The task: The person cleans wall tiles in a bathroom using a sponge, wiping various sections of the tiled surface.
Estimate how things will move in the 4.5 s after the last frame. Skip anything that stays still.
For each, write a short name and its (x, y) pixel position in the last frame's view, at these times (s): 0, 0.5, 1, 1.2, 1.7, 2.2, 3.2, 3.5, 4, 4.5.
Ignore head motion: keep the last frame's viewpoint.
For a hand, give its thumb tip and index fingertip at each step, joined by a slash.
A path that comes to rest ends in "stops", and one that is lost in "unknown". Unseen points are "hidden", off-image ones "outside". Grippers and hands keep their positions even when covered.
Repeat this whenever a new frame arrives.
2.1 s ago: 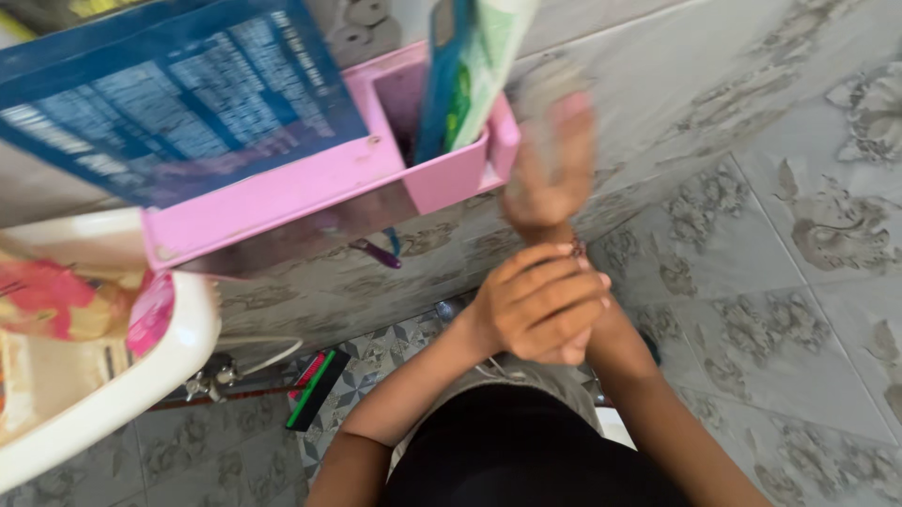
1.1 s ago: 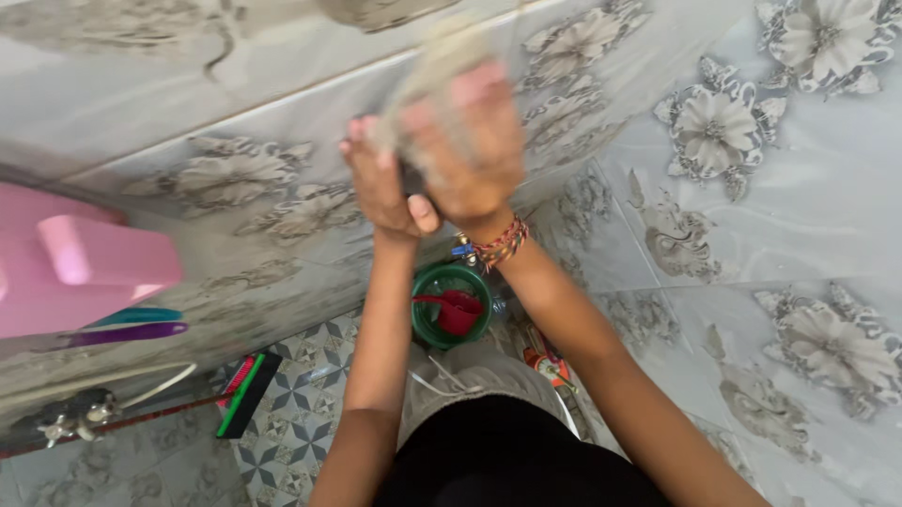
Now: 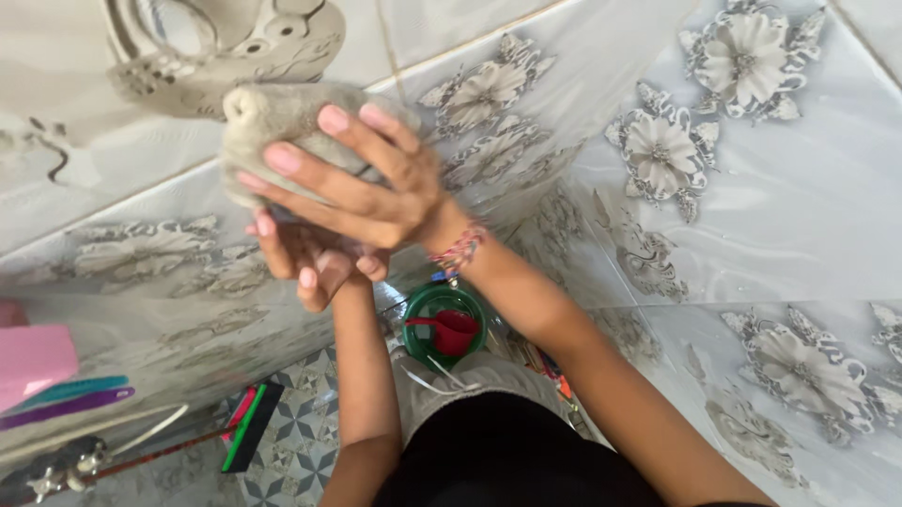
folded beige cleaning cloth (sponge): (303, 141) (663, 68) (563, 99) (583, 147) (539, 156) (509, 193) (573, 158) (577, 164) (526, 179) (500, 213)
left hand: (357, 258)/(300, 271) (367, 272)/(307, 266) (367, 254)/(316, 258) (375, 251)/(322, 248) (387, 249)/(338, 223) (374, 224)/(340, 217) (363, 223)/(341, 217) (363, 222)/(340, 214) (361, 219)/(342, 214) (353, 268)/(332, 259)
right hand: (301, 189)/(268, 175) (613, 69)/(688, 60) (527, 121)/(550, 104) (550, 162)/(583, 143) (505, 175)/(560, 144) (479, 213)/(505, 190) (535, 178)/(566, 155) (550, 177)/(593, 151) (491, 196)/(527, 179) (481, 217)/(511, 212)

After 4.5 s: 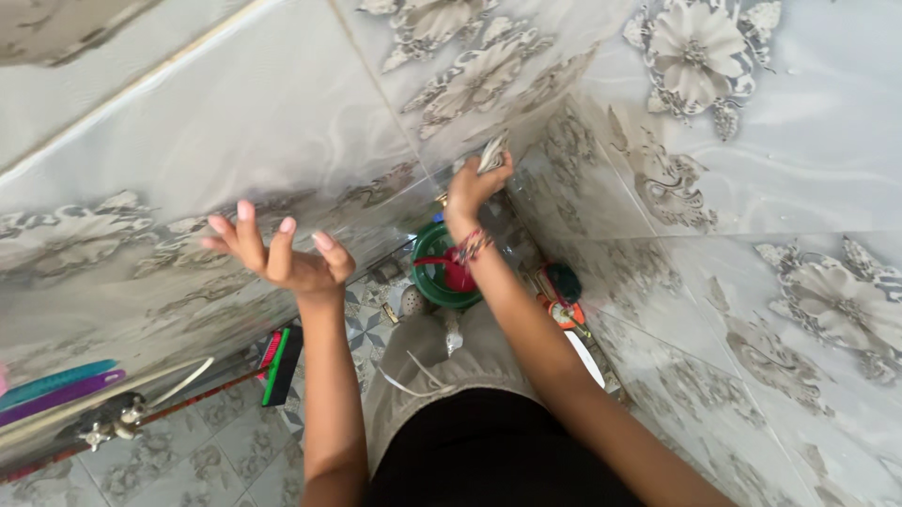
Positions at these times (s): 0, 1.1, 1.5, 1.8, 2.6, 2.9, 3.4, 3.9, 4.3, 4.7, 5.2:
folded beige cleaning cloth (sponge): (492, 154) (420, 187) (308, 179) (283, 267) (274, 294) (250, 295) (242, 258) (338, 237) (470, 66) (411, 193) (408, 177)
left hand: (318, 232)/(289, 225) (278, 273)/(211, 272) (242, 297)/(170, 304) (187, 329)/(136, 331) (185, 366)/(168, 342) (188, 362)/(175, 339) (182, 364)/(177, 336) (210, 349)/(201, 310) (245, 328)/(225, 295) (269, 322)/(252, 284) (288, 300)/(252, 274)
right hand: (471, 160)/(505, 151) (400, 194)/(437, 177) (295, 216)/(288, 210) (305, 277)/(280, 288) (288, 300)/(266, 305) (282, 301)/(251, 311) (254, 283)/(246, 296) (366, 247)/(346, 261) (423, 117)/(445, 113) (425, 207)/(417, 214) (414, 194)/(418, 193)

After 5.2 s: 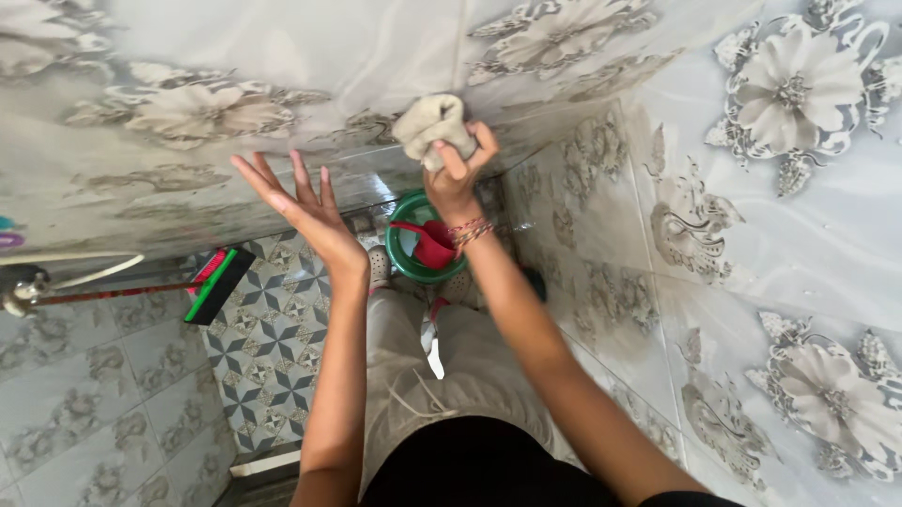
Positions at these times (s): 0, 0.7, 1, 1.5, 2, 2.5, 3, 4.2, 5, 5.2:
folded beige cleaning cloth (sponge): (433, 128) (509, 130) (568, 98) (519, 148) (652, 76) (556, 139) (486, 142) (298, 147) (236, 165) (313, 181)
left hand: (269, 200)/(236, 159) (346, 185)/(301, 147) (419, 173)/(359, 133) (456, 163)/(395, 125) (468, 152)/(403, 121) (486, 164)/(424, 135) (413, 171)/(343, 154) (197, 169)/(82, 127) (168, 205)/(44, 144) (168, 198)/(58, 135)
right hand: (431, 149)/(439, 147) (496, 138)/(547, 127) (526, 115)/(564, 103) (528, 145)/(540, 146) (649, 46)/(732, 33) (531, 142)/(567, 138) (462, 142)/(502, 137) (307, 169)/(293, 174) (250, 192)/(214, 182) (337, 208)/(310, 177)

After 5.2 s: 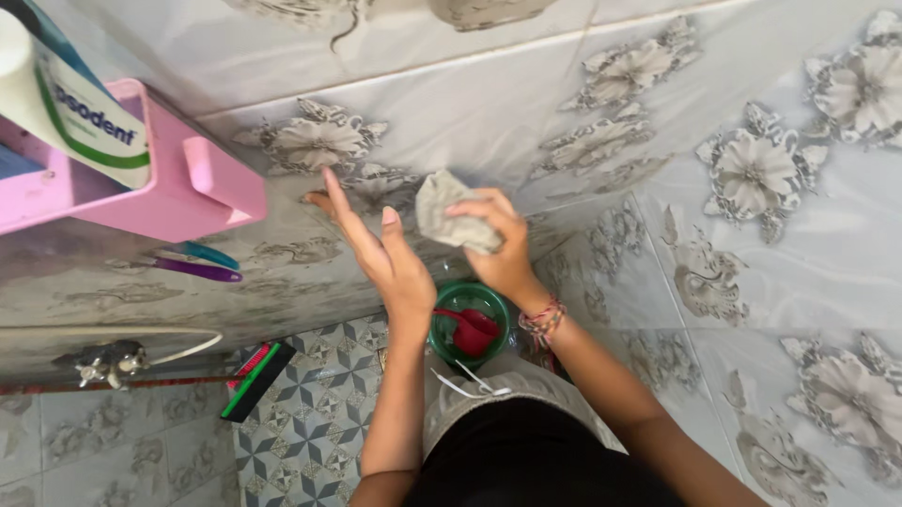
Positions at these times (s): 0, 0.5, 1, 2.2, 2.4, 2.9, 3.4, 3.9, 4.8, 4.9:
folded beige cleaning cloth (sponge): (454, 211) (569, 246) (648, 285) (611, 330) (634, 339) outside outside (769, 132) (697, 143) (680, 163)
left hand: (387, 211)/(326, 173) (545, 243)/(536, 208) (621, 294)/(607, 276) (632, 302)/(634, 264) (626, 285)/(636, 265) (663, 277)/(671, 284) (605, 231)/(620, 215) (581, 205)/(568, 160) (576, 207)/(589, 187) (580, 207)/(595, 188)
right hand: (466, 233)/(456, 206) (594, 250)/(570, 222) (646, 319)/(693, 303) (612, 351)/(620, 319) (657, 353)/(658, 329) outside outside (717, 133)/(727, 102) (657, 152)/(674, 120) (645, 179)/(658, 147)

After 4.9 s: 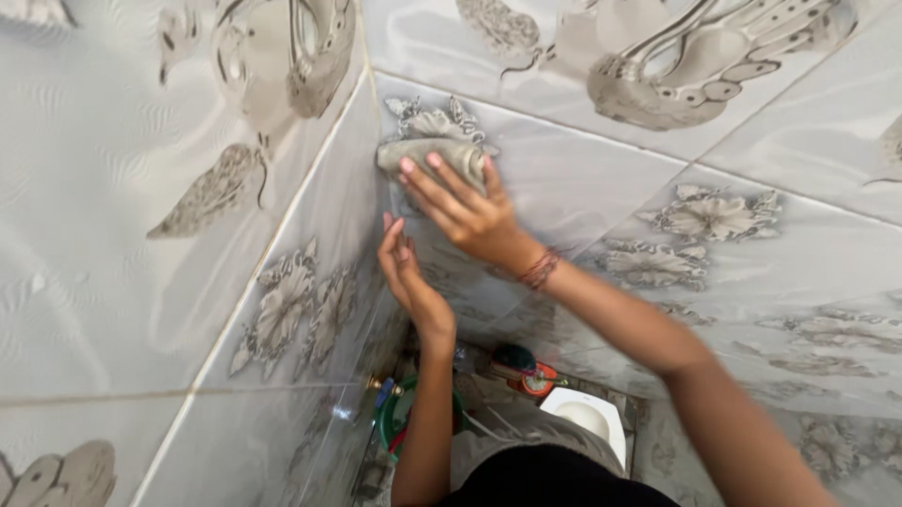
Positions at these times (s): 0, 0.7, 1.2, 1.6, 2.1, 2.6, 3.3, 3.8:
folded beige cleaning cloth (sponge): (433, 162) (475, 157) (689, 90) (449, 183) (565, 141) (546, 114) (482, 194) hidden
left hand: (399, 250)/(400, 221) (426, 246)/(430, 218) (407, 251)/(411, 223) (395, 262)/(400, 234) (377, 272)/(380, 243) (421, 276)/(423, 245) (451, 265)/(448, 238) (462, 258)/(457, 231)
right hand: (421, 192)/(405, 165) (465, 180)/(462, 180) (639, 88)/(665, 49) (447, 211)/(427, 201) (508, 169)/(516, 143) (492, 141)/(482, 121) (476, 226)/(466, 214) (544, 114)/(520, 85)

